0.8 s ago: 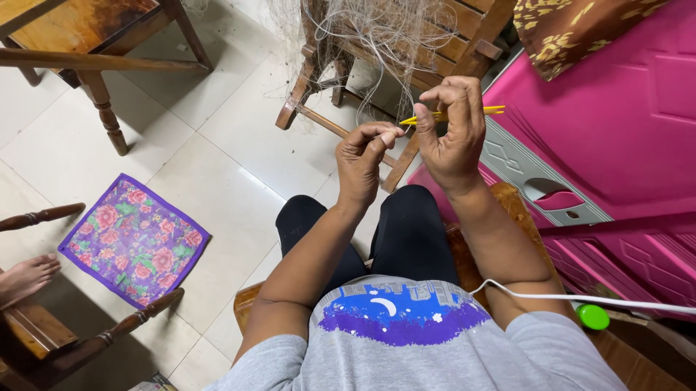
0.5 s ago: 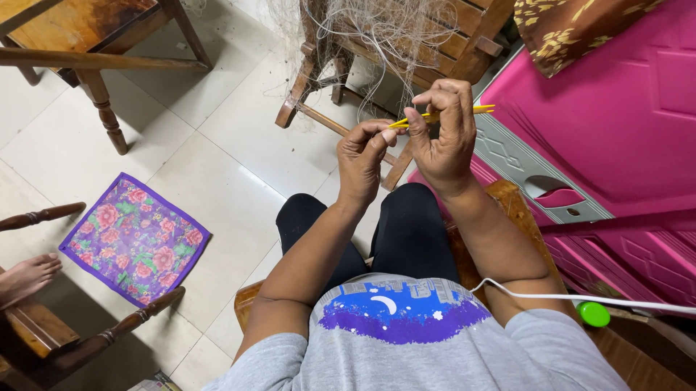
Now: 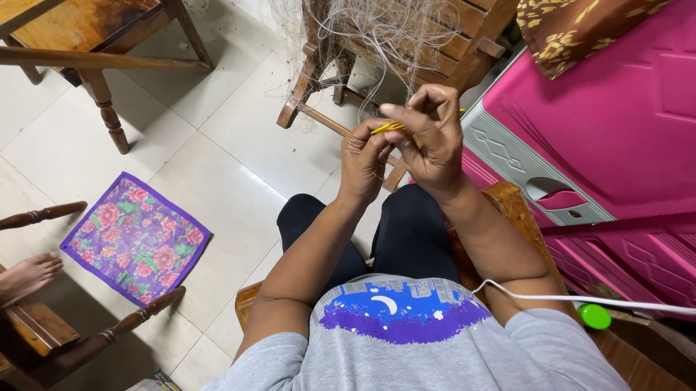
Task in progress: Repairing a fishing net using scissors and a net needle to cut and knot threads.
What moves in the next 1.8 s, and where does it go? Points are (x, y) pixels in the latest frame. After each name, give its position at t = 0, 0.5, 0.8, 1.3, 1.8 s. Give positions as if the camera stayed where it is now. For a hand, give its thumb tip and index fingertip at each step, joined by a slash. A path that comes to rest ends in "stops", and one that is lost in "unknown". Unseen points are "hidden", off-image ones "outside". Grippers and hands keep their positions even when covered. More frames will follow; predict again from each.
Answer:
yellow net needle: (416, 122) (443, 160) (441, 119) (407, 152) (520, 137)
left hand: (396, 131)/(397, 125) (388, 123)/(387, 119) (386, 125)/(385, 121) (383, 119)/(383, 117) (384, 124)/(388, 122)
right hand: (397, 128)/(394, 107) (463, 190)/(456, 183) (413, 129)/(391, 131) (399, 144)/(393, 140) (510, 138)/(525, 140)

